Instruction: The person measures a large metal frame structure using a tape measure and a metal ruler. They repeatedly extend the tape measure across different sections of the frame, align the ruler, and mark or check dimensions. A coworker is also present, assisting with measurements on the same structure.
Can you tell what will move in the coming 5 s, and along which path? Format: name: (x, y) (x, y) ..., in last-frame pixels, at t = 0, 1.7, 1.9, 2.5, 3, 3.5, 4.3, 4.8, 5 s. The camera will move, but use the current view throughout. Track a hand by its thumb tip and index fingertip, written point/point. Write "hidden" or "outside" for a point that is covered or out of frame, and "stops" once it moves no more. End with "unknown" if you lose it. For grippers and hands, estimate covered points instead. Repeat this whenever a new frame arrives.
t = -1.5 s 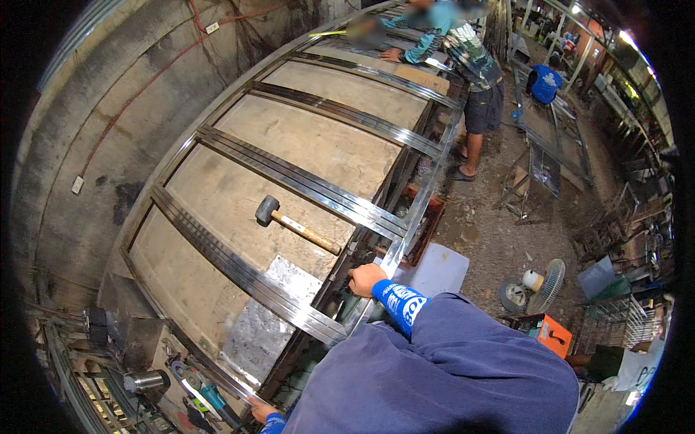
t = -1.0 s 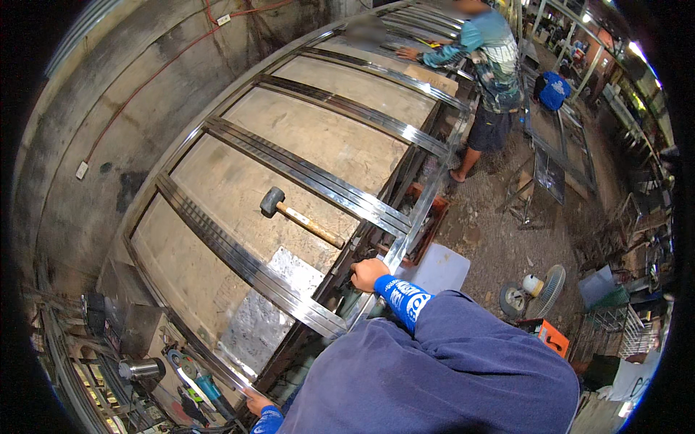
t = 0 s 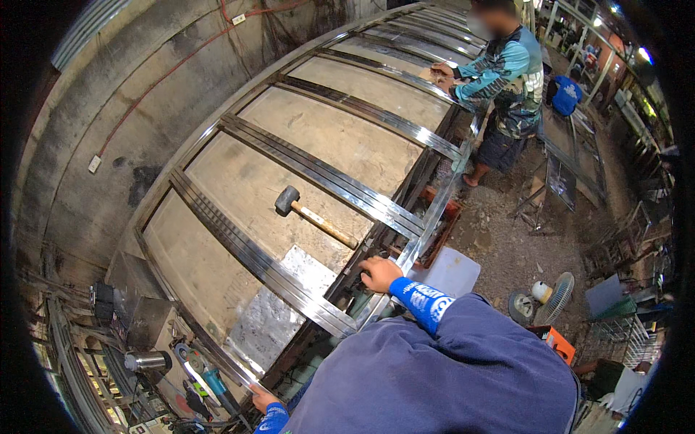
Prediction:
right hand: (366, 275)/(364, 265) (405, 245)/(426, 224) (406, 229)/(428, 215) (395, 235)/(427, 220) (405, 237)/(424, 221) (406, 243)/(423, 222) (404, 235)/(422, 218) (403, 232)/(425, 218) (405, 232)/(428, 216)

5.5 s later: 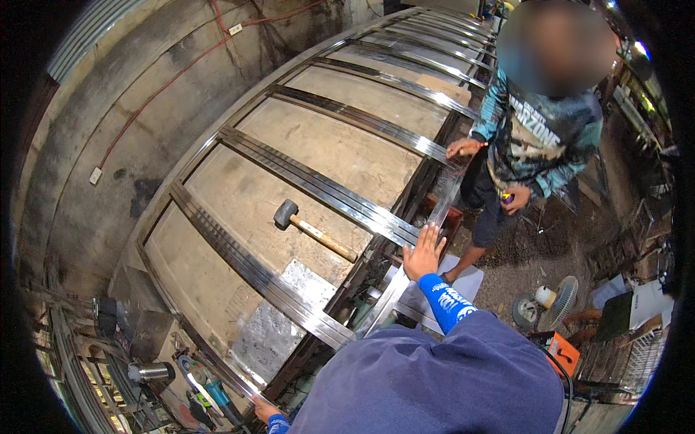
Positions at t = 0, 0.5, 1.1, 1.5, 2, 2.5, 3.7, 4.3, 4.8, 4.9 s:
left hand: (250, 395)/(261, 403) (252, 397)/(261, 404) (251, 398)/(261, 404) (250, 398)/(262, 404) (212, 384)/(220, 388) (280, 395)/(250, 405) (284, 399)/(254, 403) (280, 402)/(255, 397) stops
right hand: (407, 245)/(428, 228) (408, 242)/(429, 225) (408, 240)/(428, 225) (409, 241)/(426, 226) (411, 165)/(415, 143) (386, 268)/(401, 237) (383, 267)/(384, 257) (388, 272)/(392, 271) stops

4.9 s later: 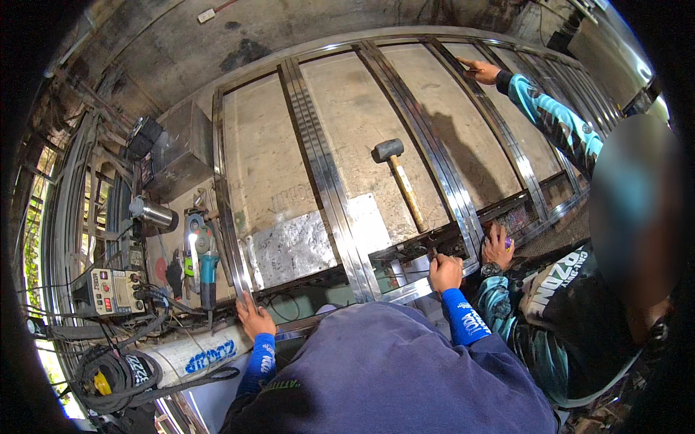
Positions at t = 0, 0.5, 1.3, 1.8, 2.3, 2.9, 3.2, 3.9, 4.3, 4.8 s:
green and orange cutting discs: hidden hidden hidden hidden hidden hidden hidden (198, 224) (189, 222) (203, 205)
left hand: (260, 309)/(242, 291) (259, 310)/(242, 291) (260, 313)/(242, 293) (260, 311)/(242, 291) (259, 309)/(242, 290) (267, 308)/(245, 290) (245, 285)/(232, 279) (194, 226)/(199, 220) (184, 221)/(182, 215) (193, 207)/(186, 204)
right hand: (434, 261)/(436, 260) (433, 262)/(436, 263) (433, 261)/(436, 265) (431, 262)/(435, 263) (377, 184)/(380, 147) (397, 285)/(402, 285) (397, 285)/(402, 285) (396, 322)/(392, 306) (385, 317)/(384, 304) (364, 311)/(368, 299)

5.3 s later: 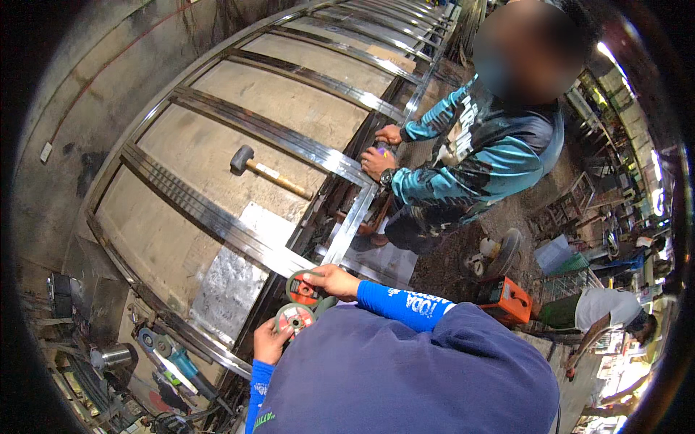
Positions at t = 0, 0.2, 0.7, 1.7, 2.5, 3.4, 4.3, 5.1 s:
green and orange cutting discs: (294, 320) (294, 314) (307, 265) (323, 259) hidden hidden (320, 273) (324, 259)
green and orange cutting disc: (303, 288) (322, 253) (313, 161) (360, 201) hidden hidden (318, 266) (327, 257)
left hand: (292, 329)/(288, 316) (293, 319)/(288, 310) (306, 274)/(300, 271) (326, 270)/(324, 266) (347, 381)/(346, 389) (332, 259)/(326, 260) (306, 267)/(309, 261) (312, 259)/(321, 251)
right hand: (304, 277)/(300, 284) (319, 251)/(311, 245) (322, 164)/(310, 158) (362, 199)/(358, 197) (433, 278)/(434, 277) (362, 198)/(364, 194) (318, 269)/(304, 251) (340, 272)/(310, 242)

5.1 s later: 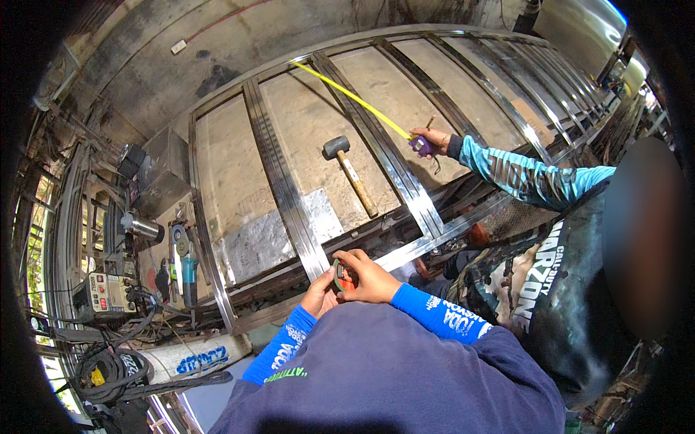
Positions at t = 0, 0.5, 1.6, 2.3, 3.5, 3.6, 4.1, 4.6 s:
green and orange cutting discs: (340, 276) (328, 276) (316, 299) (316, 307) (312, 305) (311, 306) (223, 293) (171, 244)
left hand: (331, 269)/(346, 267) (318, 266)/(331, 260) (297, 283)/(322, 276) (301, 288)/(320, 293) (300, 295)/(323, 294) (300, 297)/(321, 295) (225, 288)/(236, 284) (177, 256)/(176, 252)
right hand: (343, 295)/(336, 254) (355, 297)/(350, 252) (378, 293)/(369, 263) (377, 296)/(370, 265) (359, 289)/(352, 260) (365, 293)/(360, 263) (377, 300)/(377, 266) (371, 298)/(382, 267)

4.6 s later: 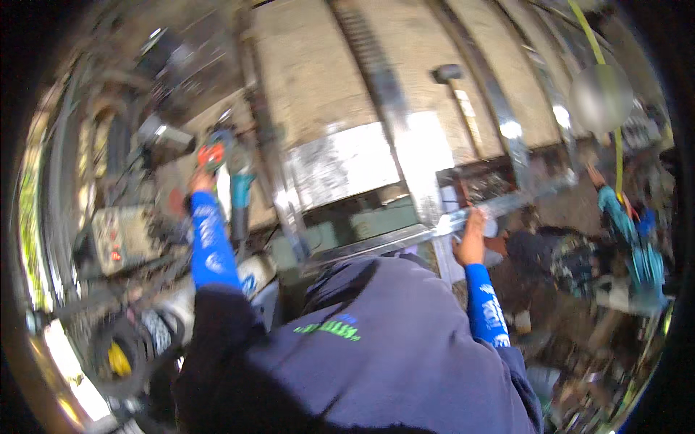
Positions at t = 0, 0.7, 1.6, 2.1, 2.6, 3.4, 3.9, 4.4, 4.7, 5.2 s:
lime green tape measure: (213, 190) (209, 186) (429, 250) (480, 277) (513, 323) (529, 315) (567, 273) (588, 237) (609, 198) (596, 129)
left hand: (210, 171)/(208, 165) (214, 188)/(207, 182) (397, 250)/(405, 235) (325, 111)/(321, 93) (413, 65)/(391, 50) (547, 148)/(548, 134) (543, 152)/(544, 136) (564, 148)/(572, 142) (571, 150)/(567, 118) (556, 154)/(554, 133)
right hand: (454, 238)/(475, 209) (452, 239)/(475, 209) (398, 257)/(395, 219) (466, 275)/(465, 268) (503, 318)/(503, 315) (519, 309)/(520, 306) (555, 269)/(553, 269) (580, 234)/(576, 232) (602, 189)/(595, 192) (584, 115)/(580, 124)

